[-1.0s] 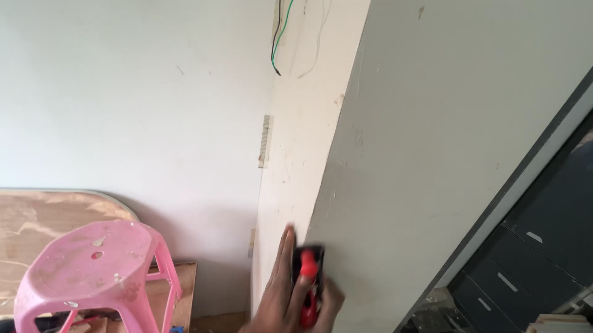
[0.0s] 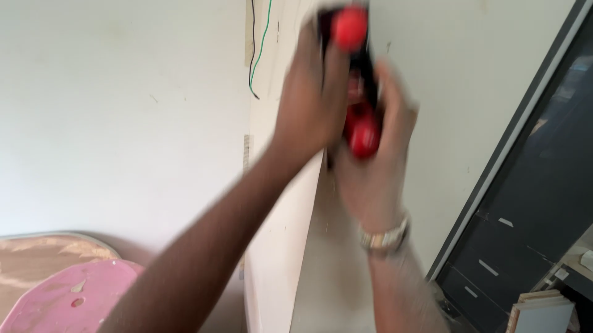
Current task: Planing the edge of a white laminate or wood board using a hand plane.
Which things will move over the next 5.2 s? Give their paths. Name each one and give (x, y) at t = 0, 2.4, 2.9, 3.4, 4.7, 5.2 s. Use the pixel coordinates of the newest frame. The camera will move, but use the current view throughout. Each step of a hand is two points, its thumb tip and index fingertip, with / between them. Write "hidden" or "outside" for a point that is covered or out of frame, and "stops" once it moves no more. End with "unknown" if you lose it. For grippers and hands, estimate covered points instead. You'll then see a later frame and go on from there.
hand plane with red knobs: (352, 85) hidden hidden hidden outside outside
left hand: (337, 48)/(334, 34) (296, 147)/(286, 140) (276, 316)/(273, 311) outside outside outside

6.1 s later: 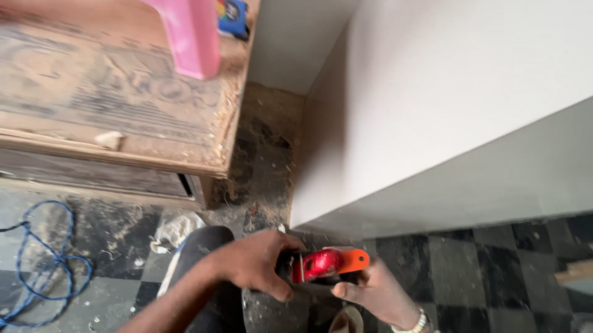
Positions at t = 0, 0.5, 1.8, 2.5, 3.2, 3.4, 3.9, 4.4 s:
hand plane with red knobs: (320, 266) (309, 286) (301, 261) (318, 274) (315, 279) (313, 270) (322, 271) (325, 272)
left hand: (287, 296)/(303, 264) (311, 270)/(303, 288) (311, 264)/(319, 255) (328, 276)/(329, 267) (322, 278)/(327, 254) (320, 271)/(327, 261) (331, 276)/(336, 266) (335, 275)/(337, 265)
right hand: (338, 282)/(328, 255) (338, 285)/(324, 295) (316, 281)/(313, 271) (330, 295)/(321, 294) (326, 299)/(317, 309) (325, 293)/(315, 296) (333, 296)/(323, 292) (337, 295)/(325, 295)

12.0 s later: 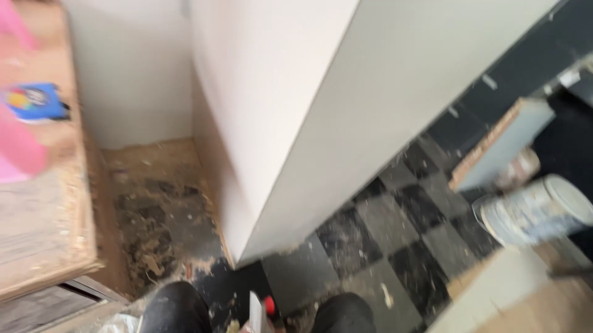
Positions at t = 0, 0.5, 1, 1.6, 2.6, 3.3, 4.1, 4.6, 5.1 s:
hand plane with red knobs: hidden hidden (323, 208) hidden (341, 73) hidden (317, 173) hidden outside

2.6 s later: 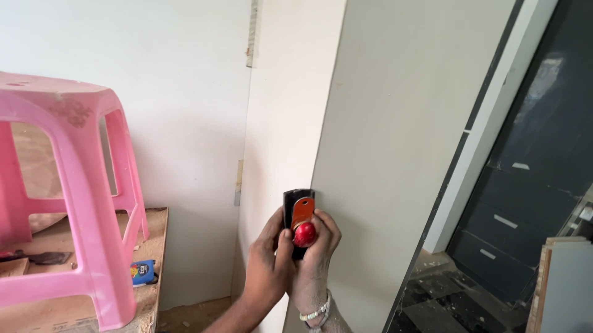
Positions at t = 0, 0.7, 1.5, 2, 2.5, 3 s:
hand plane with red knobs: (300, 223) (355, 41) (304, 285) outside (326, 172) (363, 39)
left hand: (288, 227)/(287, 202) (341, 27)/(347, 30) (288, 286)/(288, 259) outside (308, 178)/(304, 154) (370, 6)/(360, 17)
right hand: (289, 233)/(319, 211) (335, 46)/(382, 23) (292, 288)/(317, 272) outside (301, 188)/(341, 164) (370, 15)/(376, 17)

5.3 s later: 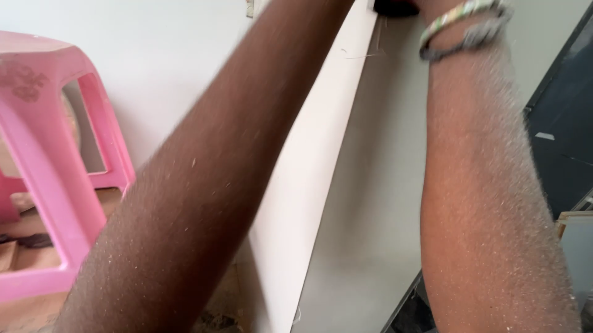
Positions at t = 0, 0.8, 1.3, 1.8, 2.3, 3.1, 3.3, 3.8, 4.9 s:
hand plane with red knobs: (394, 7) (358, 128) (324, 240) (349, 111) (299, 298) (322, 278) (306, 309) (357, 179) (345, 234)
left hand: outside (334, 130)/(331, 103) (308, 243)/(305, 213) (323, 114)/(323, 94) (284, 305)/(280, 280) (305, 281)/(303, 255) (291, 311)/(285, 287) (359, 143)/(358, 121) (328, 228)/(322, 205)
right hand: (369, 49)/(422, 11) (326, 141)/(372, 119) (311, 249)/(348, 232) (357, 131)/(386, 104) (285, 300)/(312, 285) (304, 281)/(333, 271) (286, 314)/(313, 297) (374, 142)/(399, 115) (330, 236)/(365, 229)

